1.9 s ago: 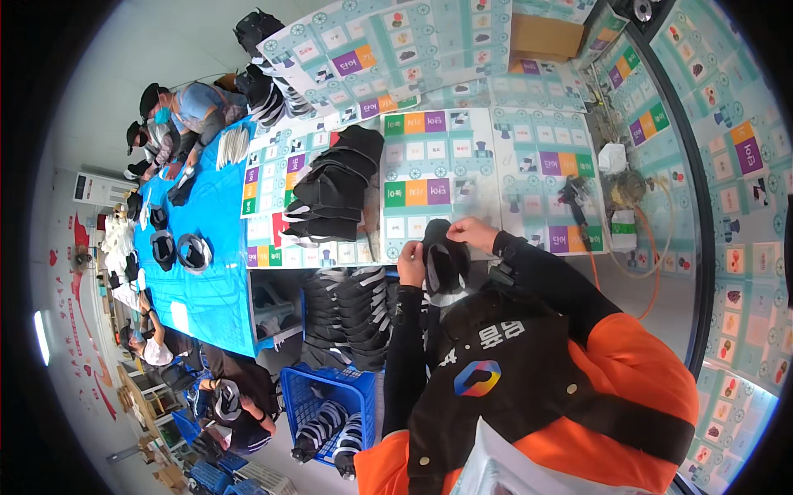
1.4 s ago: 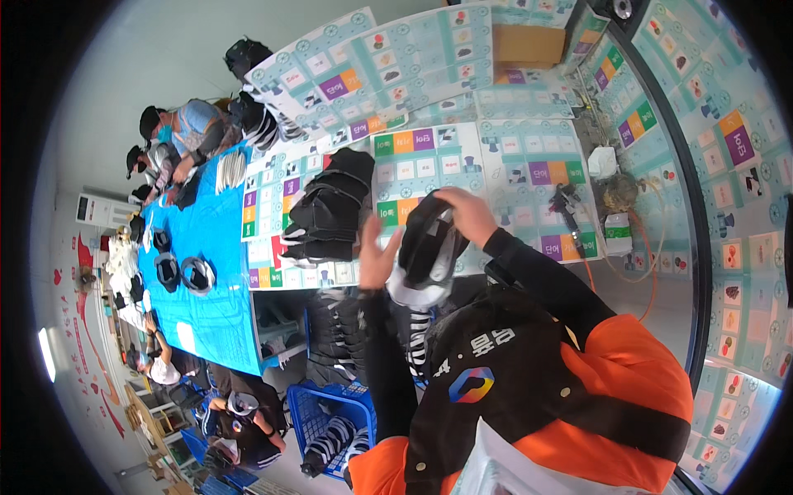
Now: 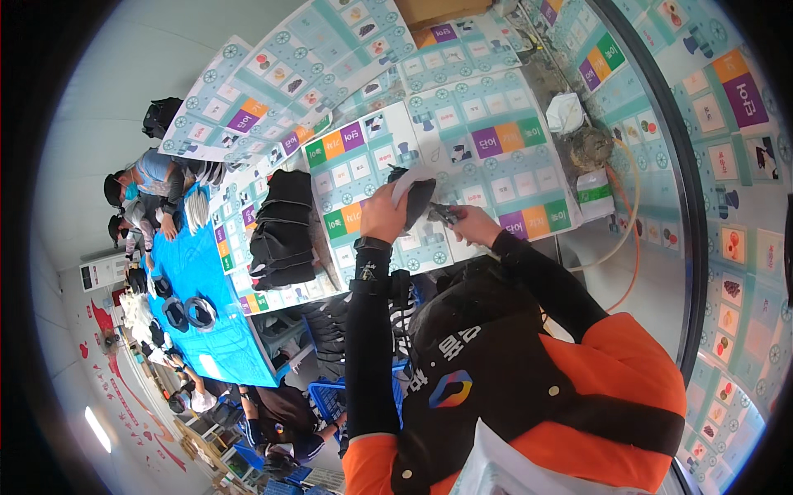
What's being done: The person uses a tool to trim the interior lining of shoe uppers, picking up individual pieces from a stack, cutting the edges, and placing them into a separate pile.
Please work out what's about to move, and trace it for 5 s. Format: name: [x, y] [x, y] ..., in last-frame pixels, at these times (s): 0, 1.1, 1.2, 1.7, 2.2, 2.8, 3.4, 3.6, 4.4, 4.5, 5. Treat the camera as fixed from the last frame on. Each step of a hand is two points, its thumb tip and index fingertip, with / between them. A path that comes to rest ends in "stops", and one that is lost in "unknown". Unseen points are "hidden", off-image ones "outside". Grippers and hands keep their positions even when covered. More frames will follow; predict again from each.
spray gun tool with orange hose: [446, 214] [435, 220] [436, 224] [443, 211] [448, 208] [494, 189] [501, 167] [502, 175] stops
black shoe upper with grey lining: [411, 197] [399, 205] [399, 204] [406, 200] [408, 199] [378, 226] [153, 312] [153, 312] hidden hidden hidden
black shoe upper with grey lining: [283, 273] [283, 273] [283, 273] [283, 273] [283, 273] [283, 273] [283, 273] [282, 271] [378, 268] [391, 266] [398, 264]
left hand: [405, 192]/[399, 184] [394, 207]/[385, 205] [393, 206]/[384, 204] [401, 195]/[393, 193] [407, 193]/[398, 190] [347, 242]/[345, 244] [281, 283]/[261, 276] [294, 276]/[282, 263] [365, 272]/[352, 261] [374, 268]/[365, 259] [372, 259]/[373, 256]
right hand: [452, 228]/[451, 226] [442, 225]/[445, 232] [444, 228]/[448, 237] [452, 217]/[452, 215] [458, 219]/[459, 216] [491, 200]/[488, 190] [501, 187]/[498, 178] [508, 202]/[504, 194] [376, 251]/[375, 239] [386, 249]/[386, 238] [391, 233]/[393, 231]

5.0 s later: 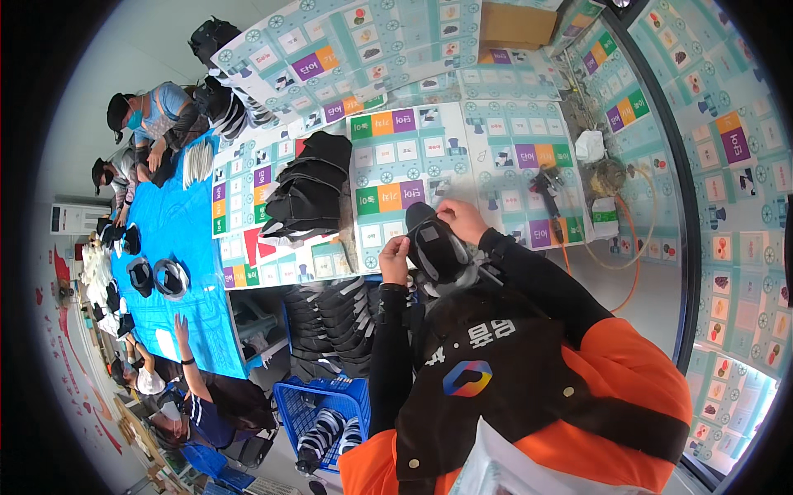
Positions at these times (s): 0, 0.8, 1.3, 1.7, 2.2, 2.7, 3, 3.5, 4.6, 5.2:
spray gun tool with orange hose: [546, 184] [546, 184] [547, 181] [533, 186] [504, 203] [496, 204] [493, 209] [498, 206] [488, 221] [543, 178]
black shoe upper with grey lining: [436, 247] [434, 216] [465, 190] [469, 185] [471, 186] [470, 187] [469, 188] [469, 188] [465, 188] [147, 251]
left hand: [407, 238]/[407, 237] [397, 233]/[382, 217] [456, 188]/[452, 181] [461, 172]/[454, 171] [463, 173]/[456, 171] [459, 178]/[452, 175] [458, 179]/[451, 175] [460, 179]/[452, 176] [454, 183]/[446, 181] [234, 287]/[227, 278]
right hand: [441, 213]/[442, 212] [477, 192]/[471, 172] [541, 201]/[551, 183] [527, 203]/[525, 194] [497, 217]/[497, 221] [494, 213]/[491, 216] [494, 221]/[490, 222] [497, 220]/[495, 218] [490, 236]/[484, 231] [544, 182]/[544, 170]

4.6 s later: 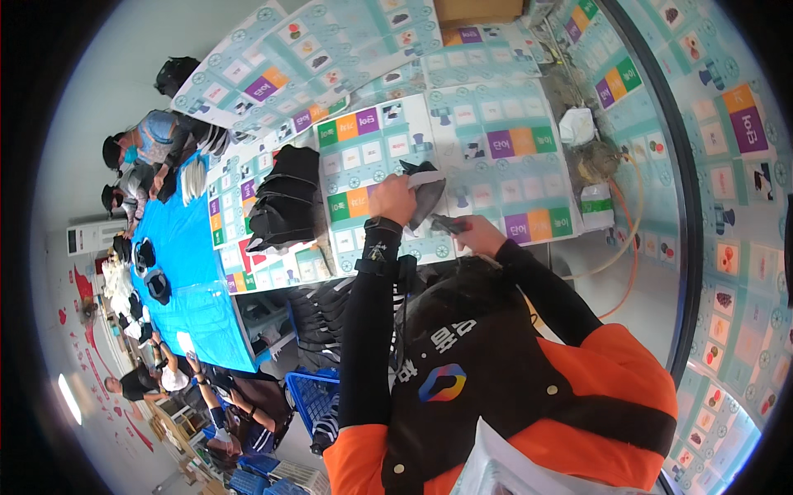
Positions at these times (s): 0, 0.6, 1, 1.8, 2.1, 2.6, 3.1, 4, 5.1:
spray gun tool with orange hose: [450, 225] [522, 167] [507, 179] [514, 185] [514, 185] [514, 185] [514, 185] [514, 185] [541, 170]
black shoe upper with grey lining: [423, 193] [152, 283] [153, 286] [153, 286] [153, 286] [153, 286] [153, 286] [153, 286] hidden
black shoe upper with grey lining: [281, 233] [281, 233] [285, 234] [307, 250] [281, 251] [290, 253] [390, 270] [373, 207] [421, 183]
left hand: [408, 191]/[402, 188] [226, 303]/[221, 296] [290, 235]/[282, 221] [314, 243]/[303, 236] [280, 242]/[271, 238] [279, 260]/[268, 260] [370, 267]/[365, 266] [337, 254]/[319, 235] [429, 176]/[419, 175]
right hand: [457, 239]/[453, 233] [526, 171]/[524, 158] [508, 186]/[500, 177] [415, 210]/[408, 207] [407, 216]/[401, 213] [383, 238]/[373, 222] [384, 242]/[385, 237] [427, 174]/[425, 162] [539, 184]/[543, 173]

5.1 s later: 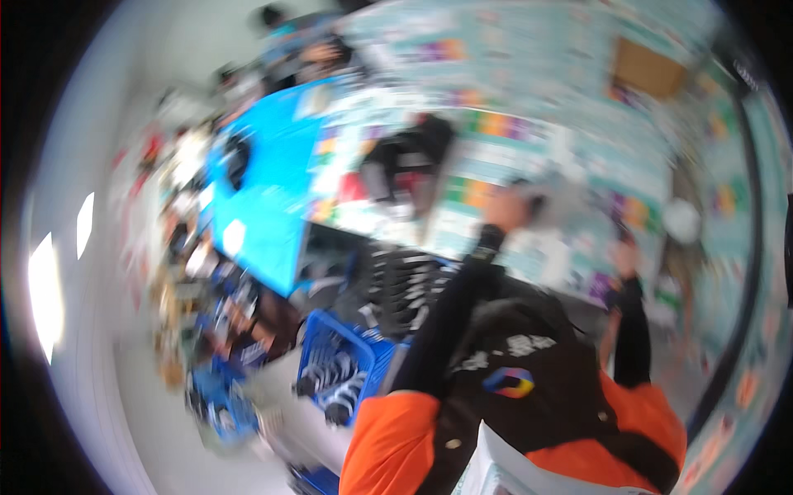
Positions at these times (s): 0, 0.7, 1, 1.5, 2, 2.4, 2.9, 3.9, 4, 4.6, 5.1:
spray gun tool with orange hose: [622, 235] [533, 232] [531, 230] [526, 238] [528, 232] [535, 231] [514, 245] [599, 224] [598, 224] [604, 226] [604, 226]
black shoe upper with grey lining: [525, 205] [515, 208] [515, 208] [512, 209] [514, 206] [516, 207] [496, 207] [213, 197] stops
black shoe upper with grey lining: [394, 173] [394, 173] [394, 173] [394, 173] [394, 173] [394, 173] [394, 173] [355, 197] [357, 199] [449, 268] [460, 262]
left hand: [536, 202]/[526, 197] [508, 202]/[496, 198] [503, 205]/[493, 201] [494, 210]/[486, 204] [502, 203]/[492, 198] [506, 202]/[495, 197] [482, 209]/[473, 199] [342, 193]/[332, 190] [338, 195]/[333, 195] [428, 260]/[421, 247] [427, 237]/[440, 240]
right hand: [615, 248]/[622, 239] [535, 245]/[535, 243] [533, 239]/[534, 239] [528, 246]/[527, 245] [536, 241]/[535, 238] [543, 242]/[542, 238] [522, 257]/[522, 251] [584, 258]/[585, 250] [580, 257]/[581, 250] [457, 240]/[461, 229] [473, 233]/[477, 234]

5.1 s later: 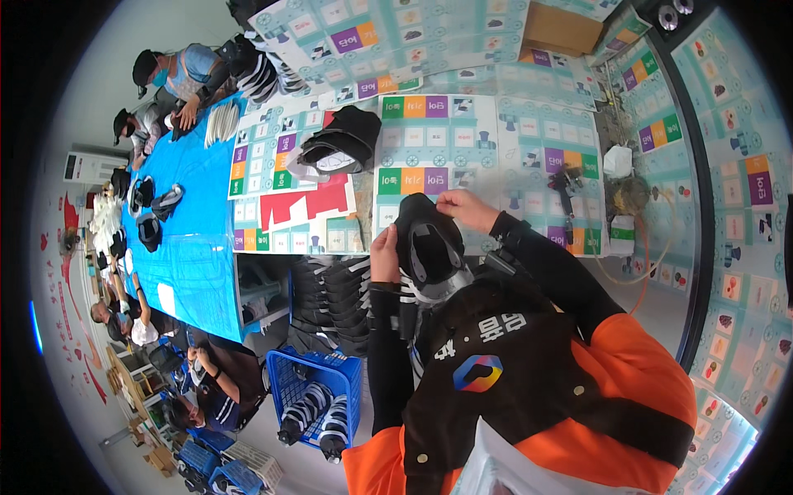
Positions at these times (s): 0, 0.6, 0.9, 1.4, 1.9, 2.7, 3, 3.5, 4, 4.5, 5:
spray gun tool with orange hose: [564, 183] [564, 183] [564, 183] [564, 181] [518, 198] [509, 197] [510, 201] [508, 212] [515, 199] [519, 200] [568, 191]
black shoe upper with grey lining: [430, 245] [445, 202] [466, 185] [498, 175] [497, 175] [491, 178] [489, 180] [486, 180] [485, 181] [484, 181] [434, 207]
left hand: [390, 225]/[403, 226] [386, 239]/[365, 205] [425, 190]/[421, 173] [474, 177]/[471, 163] [478, 177]/[472, 163] [477, 181]/[470, 167] [475, 185]/[467, 170] [473, 186]/[467, 171] unknown
right hand: [438, 211]/[441, 212] [489, 178]/[482, 155] [517, 200]/[521, 173] [557, 199]/[570, 187] [521, 212]/[516, 213] [515, 209]/[511, 203] [515, 209]/[510, 205] [514, 221]/[510, 221] [519, 208]/[516, 205] [523, 212]/[520, 208] [563, 205]/[566, 199]

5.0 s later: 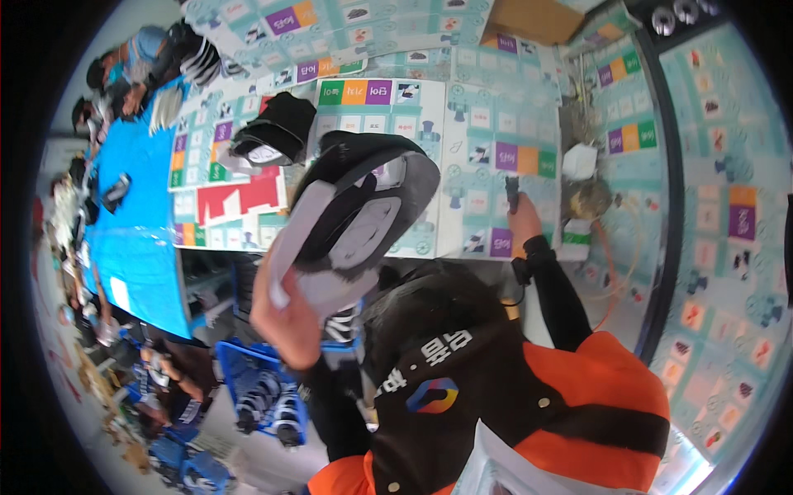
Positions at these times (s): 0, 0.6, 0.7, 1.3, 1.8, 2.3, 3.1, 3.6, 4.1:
black shoe upper with grey lining: [354, 217] [387, 227] [361, 229] [175, 252] [105, 265] stops
black shoe upper with grey lining: [260, 145] [260, 145] [260, 145] [260, 145] [260, 145] [248, 158] [342, 242] [359, 262] [346, 264]
left hand: [285, 272]/[277, 255] [258, 355]/[243, 341] unknown
right hand: [507, 206]/[510, 200] [518, 203]/[525, 187] [519, 202]/[526, 186] [519, 200]/[519, 191] [504, 206]/[505, 201] [521, 255]/[523, 251] [378, 243]/[374, 208] [362, 225]/[366, 220] [353, 232]/[343, 203]

